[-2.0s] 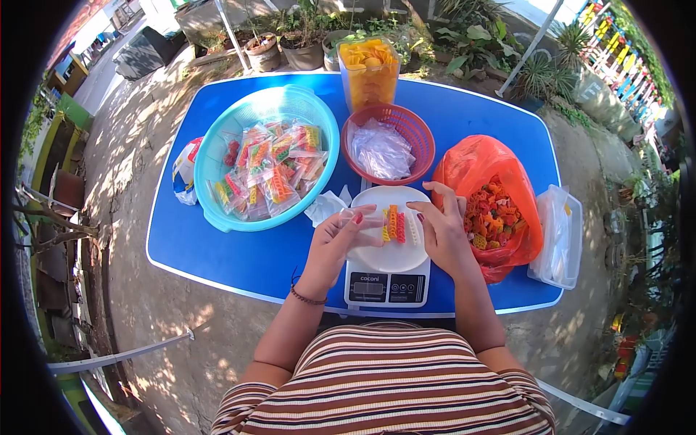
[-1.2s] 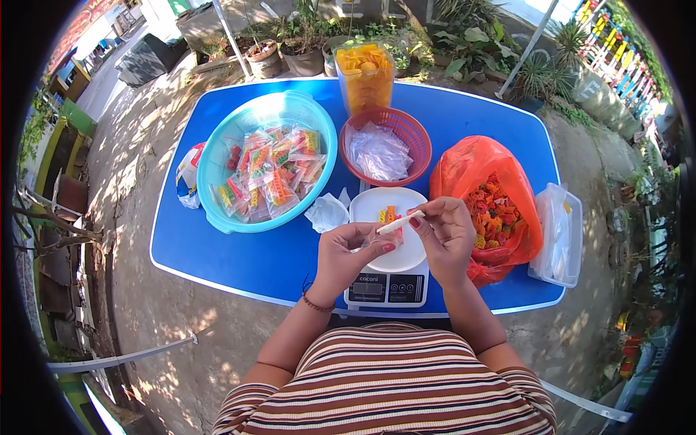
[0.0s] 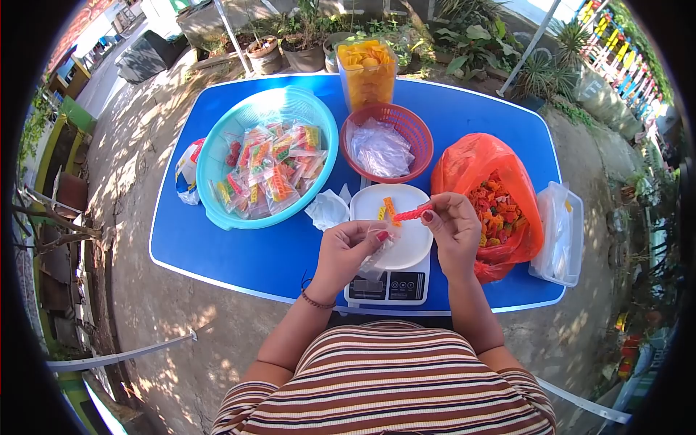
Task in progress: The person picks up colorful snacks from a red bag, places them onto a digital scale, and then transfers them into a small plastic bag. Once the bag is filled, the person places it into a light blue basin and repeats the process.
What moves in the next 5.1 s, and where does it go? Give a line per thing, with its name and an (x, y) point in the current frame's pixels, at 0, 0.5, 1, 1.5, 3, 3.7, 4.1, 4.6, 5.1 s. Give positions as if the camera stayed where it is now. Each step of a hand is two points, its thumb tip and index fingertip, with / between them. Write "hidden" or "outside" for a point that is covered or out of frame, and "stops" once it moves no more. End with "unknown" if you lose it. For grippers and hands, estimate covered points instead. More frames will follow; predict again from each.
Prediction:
small clear plastic bag: (376, 250) (378, 251) (370, 235) (371, 242) (359, 231) (371, 244) (374, 246) (371, 243) (381, 245)
red lattice snack stick: (411, 214) (392, 234) (367, 237) (370, 247) (362, 240) (372, 252) (374, 254) (373, 251) hidden
orange lattice snack stick: (390, 211) (390, 211) (391, 211) (401, 215) (357, 222) (373, 243) (372, 249) (369, 247) hidden
yellow lattice snack stick: (382, 214) (382, 214) (382, 214) (382, 214) (384, 220) (388, 218) (384, 226) (366, 249) hidden
left hand: (382, 235)/(386, 225) (388, 242)/(389, 227) (360, 220)/(371, 213) (376, 234)/(377, 222) (350, 227)/(350, 203) (372, 232)/(374, 215) (372, 229)/(379, 217) (364, 223)/(376, 214) (374, 234)/(377, 229)
right hand: (426, 212)/(428, 204) (402, 230)/(404, 223) (401, 227)/(404, 212) (419, 213)/(417, 207) (387, 229)/(388, 204) (400, 221)/(406, 209) (391, 226)/(393, 220) (397, 232)/(400, 228) (395, 243)/(400, 239)

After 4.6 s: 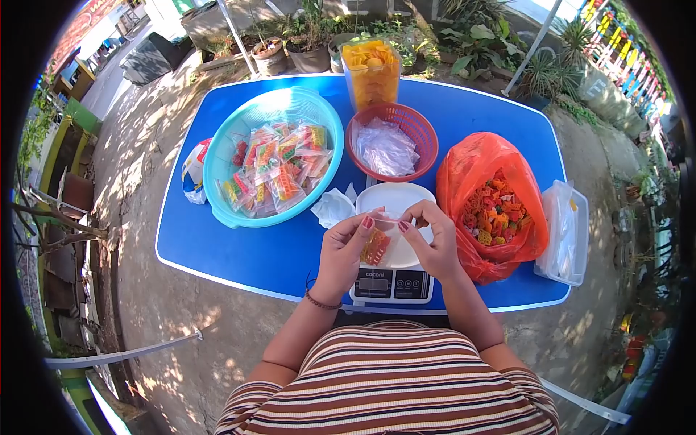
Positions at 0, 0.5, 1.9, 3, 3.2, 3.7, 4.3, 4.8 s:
small clear plastic bag: (376, 241) (386, 244) (269, 175) stops
left hand: (369, 220)/(381, 212) (379, 232)/(383, 226) (279, 201)/(265, 177) (469, 235)/(473, 214) (470, 213)/(466, 182) (500, 208)/(507, 196) (497, 182)/(499, 177) (492, 206)/(497, 199)
right hand: (402, 229)/(406, 225) (401, 241)/(405, 237) (299, 181)/(292, 156) (503, 196)/(502, 183) (525, 185)/(523, 171) (529, 199)/(531, 188) (526, 199)/(527, 193) (518, 189)/(528, 172)

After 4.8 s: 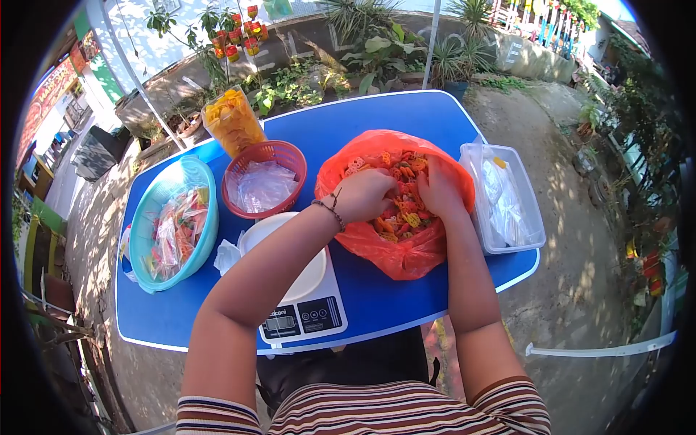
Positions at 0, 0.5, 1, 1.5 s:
small yellow snack piece: hidden hidden (411, 164) (430, 162)
left hand: (387, 204)/(392, 193) (386, 207)/(395, 180) (375, 180)/(381, 172) (374, 174)/(377, 163)
right hand: (422, 174)/(427, 151) (418, 181)/(417, 158) (412, 171)/(413, 163) (426, 167)/(427, 159)

